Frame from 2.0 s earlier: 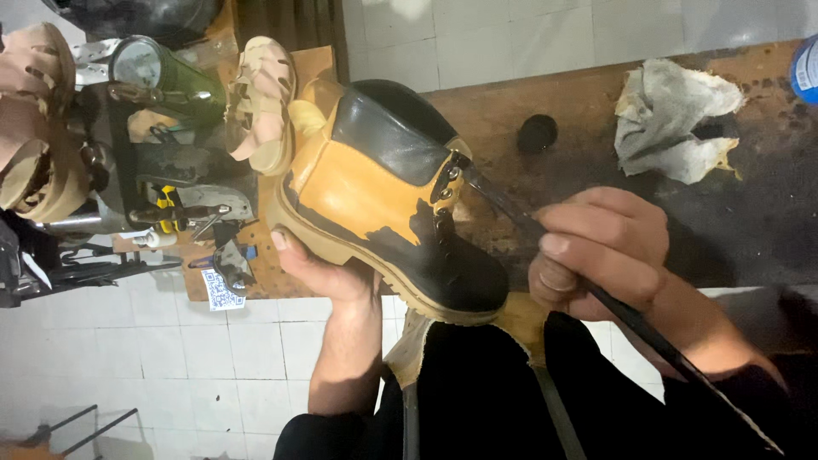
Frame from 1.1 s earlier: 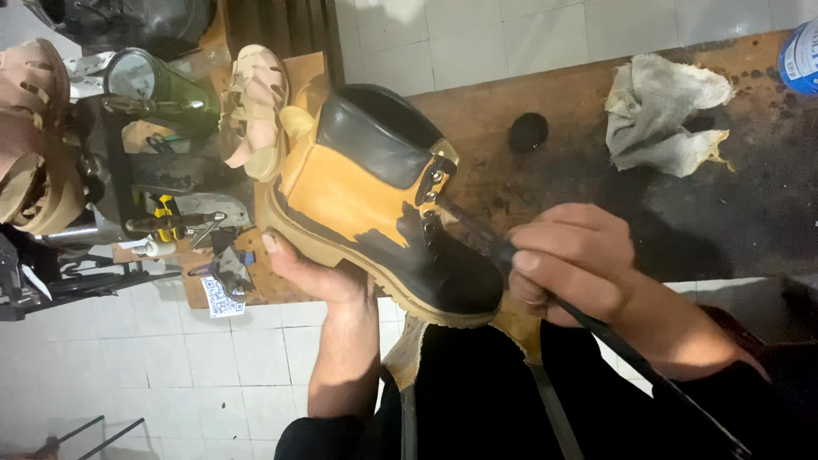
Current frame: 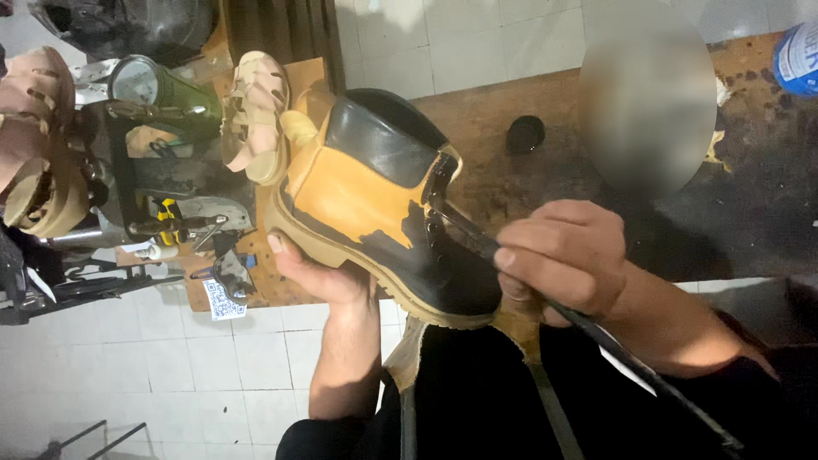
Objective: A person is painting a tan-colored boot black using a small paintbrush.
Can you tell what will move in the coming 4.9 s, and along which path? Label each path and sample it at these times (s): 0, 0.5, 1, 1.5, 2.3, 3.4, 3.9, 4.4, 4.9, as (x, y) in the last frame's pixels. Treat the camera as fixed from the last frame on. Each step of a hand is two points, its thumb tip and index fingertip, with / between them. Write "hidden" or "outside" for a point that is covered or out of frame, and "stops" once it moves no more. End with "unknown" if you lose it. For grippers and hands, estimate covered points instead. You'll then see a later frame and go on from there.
long black paintbrush: (585, 323) (592, 325) (595, 329) (583, 340) (596, 341) (610, 306) (598, 324) (593, 310) (611, 308)
right hand: (542, 324)/(506, 265) (520, 296)/(508, 265) (519, 299)/(513, 260) (505, 301)/(502, 279) (514, 304)/(501, 276) (520, 284)/(524, 236) (518, 289)/(511, 246) (511, 269)/(504, 249) (562, 253)/(542, 231)

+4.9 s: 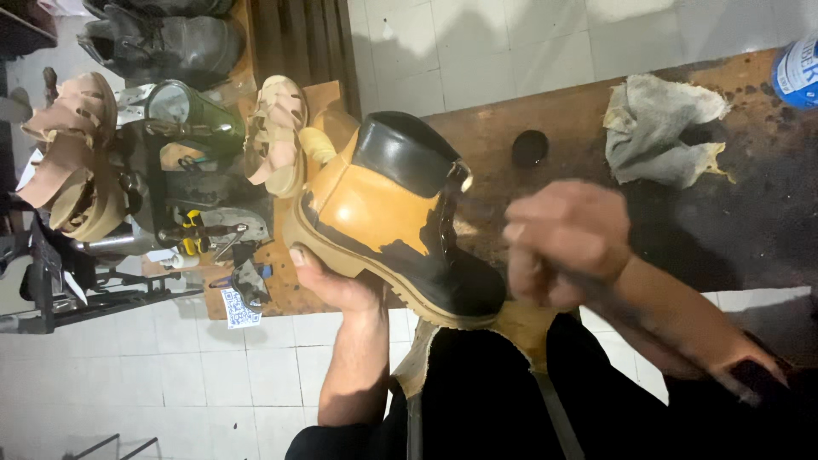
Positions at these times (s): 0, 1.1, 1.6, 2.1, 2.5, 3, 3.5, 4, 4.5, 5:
tan and black boot: (390, 222) (373, 203) (383, 201) (406, 207) (416, 224) (424, 220) stops
long black paintbrush: (607, 304) (587, 142) (590, 149) (681, 254) (586, 275) (609, 284) (559, 328) (567, 334) (584, 320) (629, 253)
left hand: (281, 242)/(306, 193) (307, 243)/(298, 208) (319, 233)/(302, 187) (344, 252)/(322, 198) (353, 272)/(328, 212) (370, 269)/(329, 208) (380, 269)/(333, 207) (385, 259)/(337, 203) (380, 259)/(338, 199) (376, 269)/(338, 209)
right hand: (559, 252)/(540, 232) (556, 136)/(555, 143) (566, 142)/(567, 155) (630, 215)/(614, 225) (514, 248)/(520, 235) (544, 243)/(535, 227) (498, 294)/(496, 283) (510, 305)/(510, 277) (512, 269)/(506, 271) (539, 235)/(534, 217)

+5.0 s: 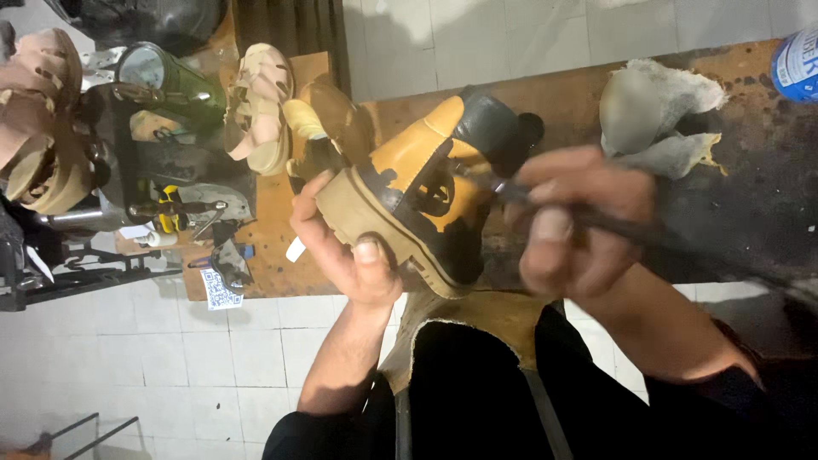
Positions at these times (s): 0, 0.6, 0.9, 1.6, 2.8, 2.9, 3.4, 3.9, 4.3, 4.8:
long black paintbrush: (635, 233) (627, 257) (609, 301) (577, 318) (562, 307) (578, 302) (614, 286) (604, 274) (631, 268) (635, 277)
left hand: (366, 246)/(326, 181) (370, 247)/(329, 181) (370, 244)/(327, 180) (383, 229)/(334, 169) (375, 221)/(336, 163) (368, 227)/(330, 168) (367, 233)/(328, 174) (373, 238)/(334, 175) (367, 236)/(333, 172) (347, 218)/(335, 161)
right hand: (541, 212)/(536, 193) (521, 268)/(523, 220) (505, 264)/(505, 248) (503, 281)/(498, 252) (505, 273)/(517, 253) (512, 273)/(516, 252) (542, 260)/(528, 238) (513, 244)/(499, 229) (507, 233)/(503, 218) (516, 260)/(508, 241)

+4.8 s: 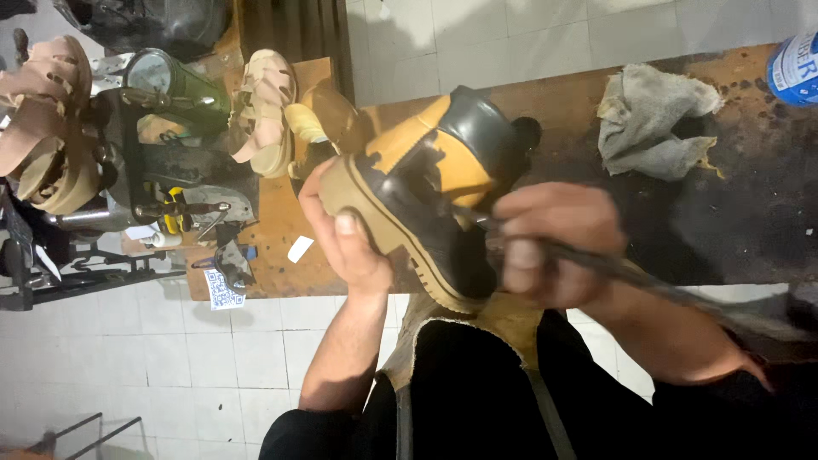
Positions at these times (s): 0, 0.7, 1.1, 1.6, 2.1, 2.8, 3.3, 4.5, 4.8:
tan and black boot: (426, 198) (378, 169) (434, 149) (427, 209) (397, 250) (374, 263) (392, 259) (445, 220) (454, 220)
long black paintbrush: (626, 272) (608, 266) (617, 240) (629, 179) (514, 167) (620, 112) (582, 101) (627, 247) (581, 261)
left hand: (345, 214)/(335, 159) (288, 200)/(314, 171) (362, 226)/(359, 198) (338, 256)/(375, 235) (357, 279)/(391, 267) (366, 315)/(386, 286) (373, 317)/(396, 282) (416, 281)/(433, 244) (422, 284)/(444, 250)
right hand: (509, 256)/(503, 238) (604, 239)/(604, 229) (591, 237)/(610, 186) (606, 190)/(611, 133) (497, 188)/(470, 155) (595, 121)/(599, 111) (548, 117)/(551, 115) (566, 260)/(549, 252) (495, 279)/(492, 267)

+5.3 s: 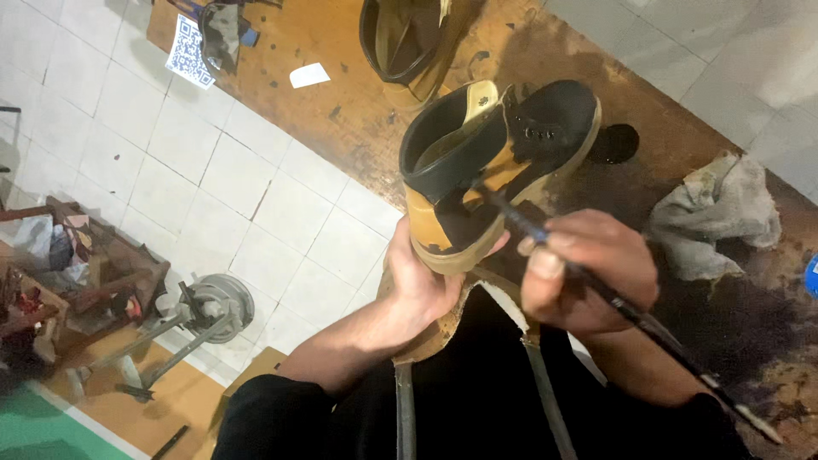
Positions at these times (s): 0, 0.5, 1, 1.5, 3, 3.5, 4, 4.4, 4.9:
tan and black boot: (493, 175) (486, 175) (471, 172) (468, 173) (482, 178) (419, 221) (493, 215) (522, 225) (533, 214)
long black paintbrush: (626, 309) (645, 298) (661, 293) (691, 269) (628, 274) (683, 221) (689, 261) (665, 248) (688, 248)
left hand: (418, 203)/(464, 187) (417, 204)/(462, 189) (399, 208)/(450, 190) (392, 201)/(446, 188) (427, 232)/(469, 217) (337, 220)/(400, 234) (465, 133)/(425, 149) (487, 137)/(468, 155) (491, 200)/(483, 101)
right hand: (535, 254)/(548, 241) (552, 245)/(565, 239) (547, 245)/(549, 234) (569, 230)/(587, 211) (568, 253)/(560, 250) (709, 252)/(701, 235) (650, 247)/(681, 234) (622, 234)/(656, 222) (629, 218)/(684, 217)

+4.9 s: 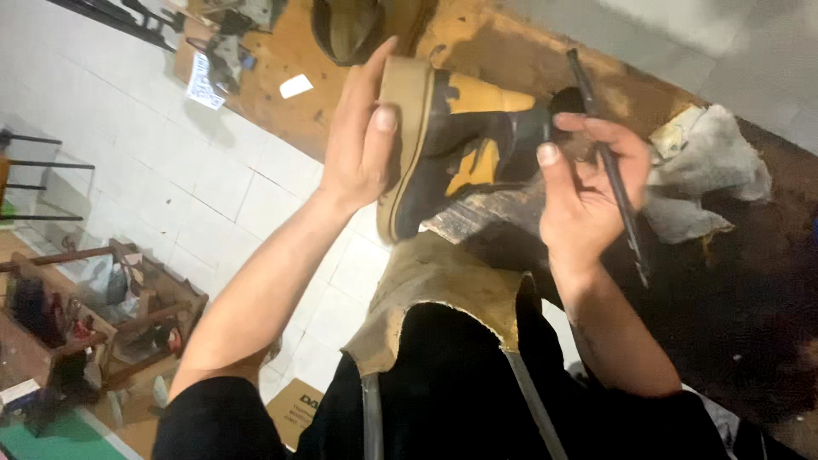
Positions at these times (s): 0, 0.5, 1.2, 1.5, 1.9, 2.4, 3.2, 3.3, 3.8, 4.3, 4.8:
tan and black boot: (447, 143) (429, 195) (442, 234) (439, 230) (433, 234) (433, 227) (453, 225) (457, 227) (451, 220) (443, 226) (437, 233)
long black paintbrush: (607, 164) (751, 307) (683, 424) (652, 446) (647, 446) (694, 411) (687, 387) (667, 394) (662, 393) (665, 400) (748, 387)
left hand: (385, 115)/(389, 47) (403, 107)/(381, 16) (512, 130)/outside (516, 107)/outside (522, 111)/outside (478, 90)/(413, 36) (469, 78)/(407, 74) (472, 85)/(426, 65) (456, 77)/(426, 59) (456, 93)/(427, 73) (460, 114)/(420, 93)
right hand: (549, 145)/(594, 131) (729, 274)/(705, 213) (620, 357)/(629, 316) (565, 370)/(562, 333) (571, 356)/(565, 336) (629, 318)/(612, 308) (633, 332)/(613, 287) (614, 335)/(593, 294) (610, 300)/(573, 295) (599, 301)/(560, 299) (657, 317)/(619, 270)

